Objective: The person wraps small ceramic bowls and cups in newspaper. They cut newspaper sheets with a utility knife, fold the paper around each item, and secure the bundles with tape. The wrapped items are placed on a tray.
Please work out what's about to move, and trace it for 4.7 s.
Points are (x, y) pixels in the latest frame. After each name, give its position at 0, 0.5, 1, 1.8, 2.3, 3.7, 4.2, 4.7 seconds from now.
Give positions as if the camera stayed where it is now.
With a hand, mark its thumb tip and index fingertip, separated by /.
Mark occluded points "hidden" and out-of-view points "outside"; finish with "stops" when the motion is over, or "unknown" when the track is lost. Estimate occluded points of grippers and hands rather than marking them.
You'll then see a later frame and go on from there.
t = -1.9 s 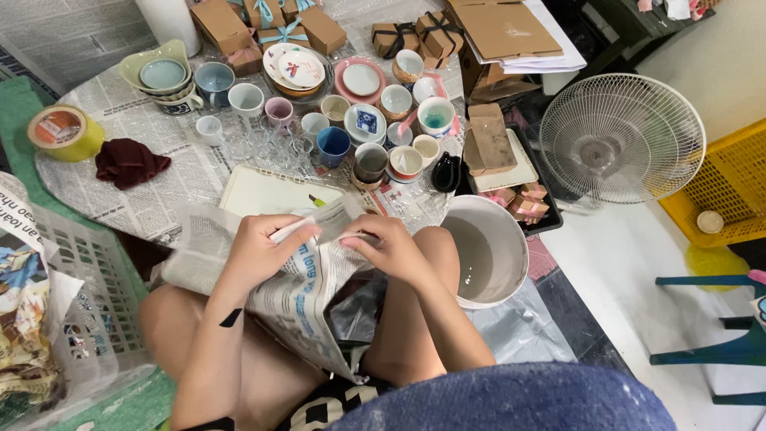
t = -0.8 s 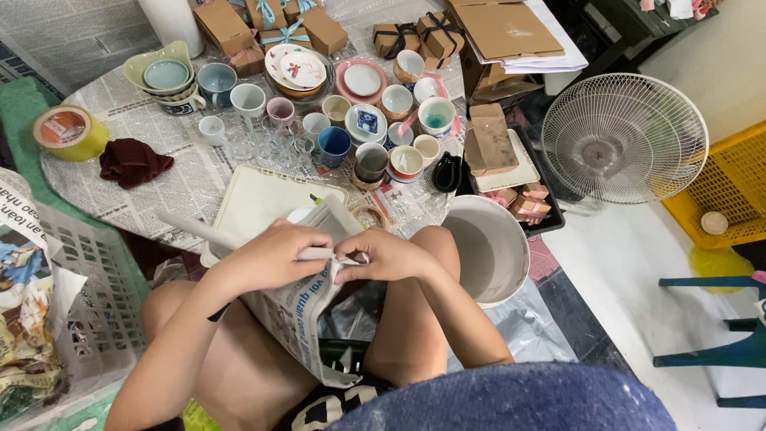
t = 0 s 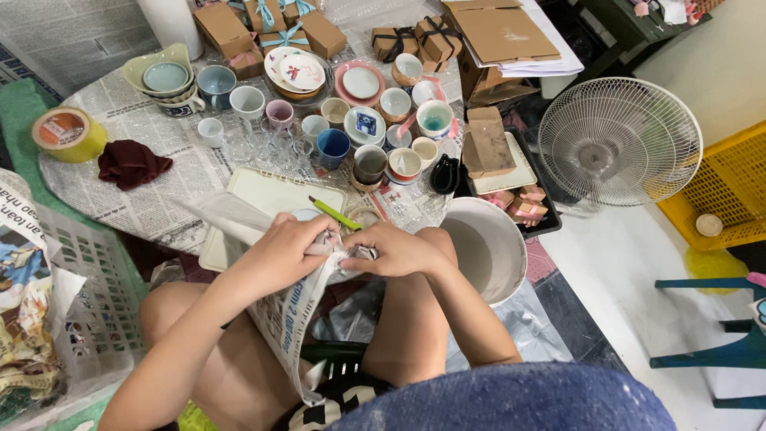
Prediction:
newspaper sheet with blue headlines: (299, 287) (306, 292) (310, 296) (323, 301) (314, 302) (317, 266) (301, 304) (318, 285)
left hand: (326, 259)/(333, 233) (343, 252)/(326, 228) (344, 239)/(331, 234) (329, 233)/(333, 232) (341, 249)/(336, 234) (330, 252)/(329, 236) (334, 312)/(321, 277) (345, 291)/(330, 278)
right hand: (345, 268)/(342, 257) (342, 259)/(336, 249) (355, 259)/(355, 246) (367, 249)/(373, 243) (352, 285)/(348, 255) (362, 250)/(368, 238) (355, 278)/(360, 266) (352, 279)/(355, 273)

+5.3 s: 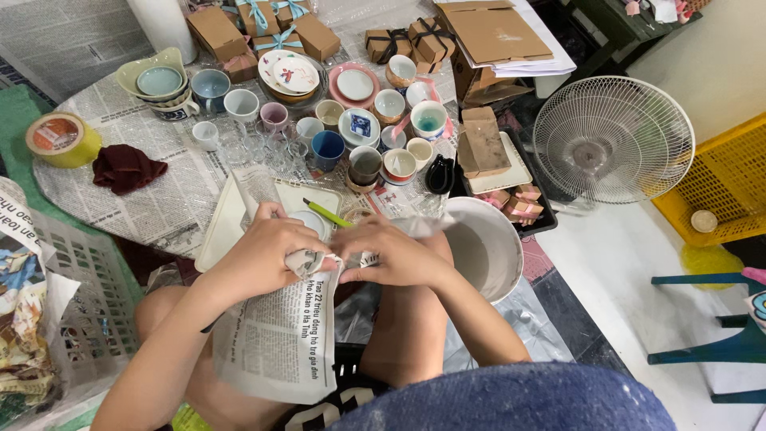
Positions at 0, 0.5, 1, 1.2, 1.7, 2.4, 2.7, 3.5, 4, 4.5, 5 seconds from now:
newspaper sheet with blue headlines: (305, 293) (329, 268) (335, 256) (352, 237) (390, 280) (394, 244) (395, 255) (391, 240) (357, 262) (351, 288) (347, 298)
torn newspaper half: hidden hidden hidden hidden (288, 263) (56, 92) (49, 80) (107, 135) stops
left hand: (309, 277)/(327, 259) (301, 265)/(313, 241) (340, 269)/(326, 255) (321, 266)/(323, 253) (275, 226)/(254, 229) outside (48, 150)/(54, 155) (328, 226)/(333, 222) (309, 220)/(311, 227) (307, 217)/(331, 223) (314, 225)/(334, 230)
right hand: (344, 287)/(343, 266) (343, 259)/(350, 248) (360, 253)/(366, 244) (359, 247)/(367, 240) (364, 243)/(373, 236) (471, 205)/(469, 197) (464, 226)/(459, 222) (460, 227)/(455, 218) (453, 218)/(479, 202) (352, 242)/(357, 211) (338, 246)/(333, 222)

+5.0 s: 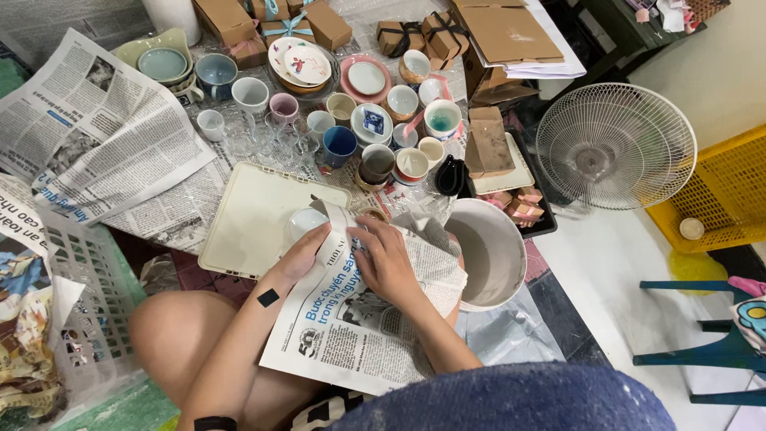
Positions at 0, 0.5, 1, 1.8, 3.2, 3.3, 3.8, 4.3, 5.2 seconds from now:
newspaper sheet with blue headlines: (359, 305) (361, 308) (355, 276) (362, 281) (340, 249) (340, 249) (331, 254) (315, 279) (313, 280)
left hand: (326, 226)/(347, 232) (328, 262)/(335, 265) (301, 225)/(295, 240) (410, 249)/(388, 198) (387, 276)/(394, 240) (387, 277)/(393, 241) (384, 275)/(382, 258) (372, 247)/(354, 256) (360, 236)/(365, 250)
right hand: (355, 253)/(353, 229) (383, 202)/(362, 191) (435, 181)/(419, 182) (410, 211)/(409, 213) (396, 246)/(391, 258) (396, 246)/(393, 257) (397, 239)/(393, 220) (350, 280)/(358, 246) (364, 251)/(364, 250)

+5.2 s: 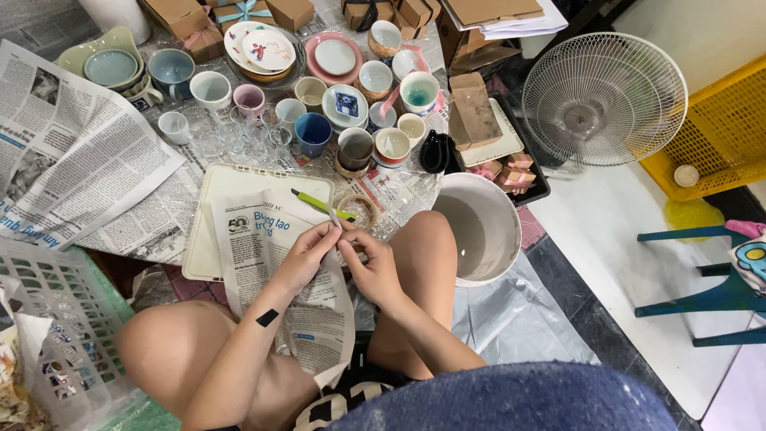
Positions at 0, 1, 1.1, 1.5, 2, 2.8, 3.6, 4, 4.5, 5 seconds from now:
newspaper sheet with blue headlines: (291, 281) (287, 283) (287, 283) (285, 283) (292, 283) (287, 284) (287, 291) stops
left hand: (336, 230)/(344, 244) (333, 235)/(347, 234) (334, 234)/(346, 238) (342, 245)/(330, 252) (350, 261)/(330, 255) (338, 257)/(333, 254) (335, 245)/(333, 254) (334, 247)/(331, 255) (329, 242)/(324, 245) (330, 248)/(323, 246)
right hand: (342, 245)/(342, 244) (347, 237)/(340, 241) (347, 237)/(339, 241) (347, 237)/(339, 240) (348, 238)/(339, 240) (350, 236)/(345, 235) (345, 242)/(352, 226) (338, 244)/(344, 241) (341, 246)/(335, 243) (340, 246)/(333, 244)

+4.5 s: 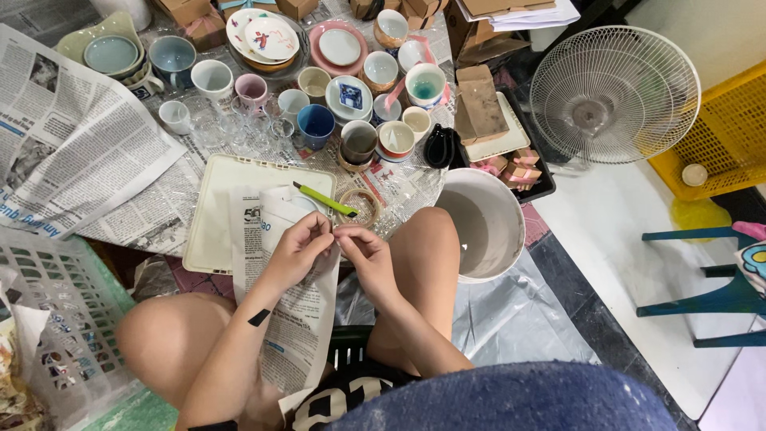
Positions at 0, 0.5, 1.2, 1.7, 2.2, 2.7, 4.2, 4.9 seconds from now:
newspaper sheet with blue headlines: (285, 287) (284, 288) (308, 250) (333, 252) (353, 289) (323, 327) (275, 297) (285, 292)
small shallow white bowl: hidden hidden hidden hidden hidden (287, 222) (324, 202) (371, 206)
left hand: (331, 237)/(326, 239) (332, 243)/(325, 240) (183, 233)/(171, 208) (8, 295)/(13, 284) (342, 220)/(341, 188) (370, 260)/(361, 256) (293, 276)/(262, 255) (277, 268)/(270, 221)
right hand: (343, 241)/(337, 237) (342, 240)/(335, 238) (418, 200)/(417, 204) (556, 214)/(562, 215) (547, 243)/(552, 242) (493, 236)/(494, 223) (344, 195)/(352, 187) (390, 198)/(386, 193)

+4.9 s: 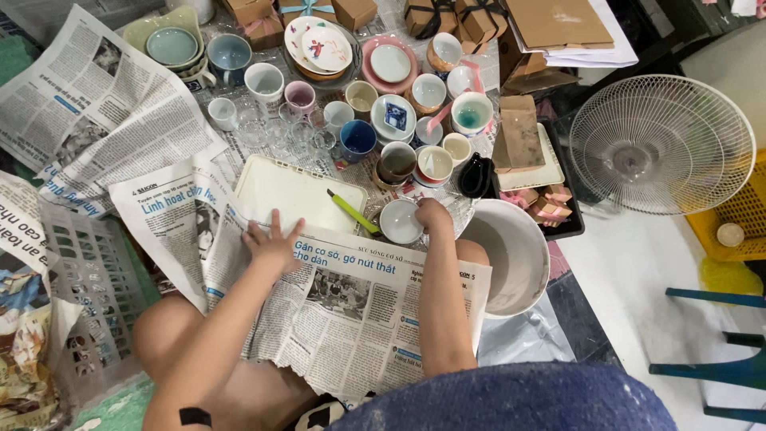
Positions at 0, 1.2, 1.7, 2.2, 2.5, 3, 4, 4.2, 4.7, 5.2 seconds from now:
newspaper sheet with blue headlines: (305, 293) (308, 285) (298, 279) (296, 278) (294, 275) (273, 291) (265, 371) (262, 390) (223, 365) outside
lime green utility knife: (353, 212) (372, 194) (367, 203) (362, 204) (356, 184) (342, 222) (257, 319) (233, 358) (143, 328) hidden
left hand: (301, 269)/(300, 221) (270, 218)/(269, 207) (269, 204)/(267, 199) (277, 216)/(267, 199) (322, 271)/(290, 220) (300, 244)/(306, 240) (240, 354)/(261, 299) (229, 364)/(236, 343) (165, 328)/(138, 327) (135, 308)/(105, 307)
right hand: (421, 214)/(417, 207) (353, 220)/(368, 202) (358, 221)/(377, 206) (363, 218)/(375, 209) (363, 193)/(369, 182) (346, 236)/(346, 246) (280, 329)/(278, 322) (267, 365)/(258, 352) (360, 375)/(343, 346) (278, 416)/(246, 379)

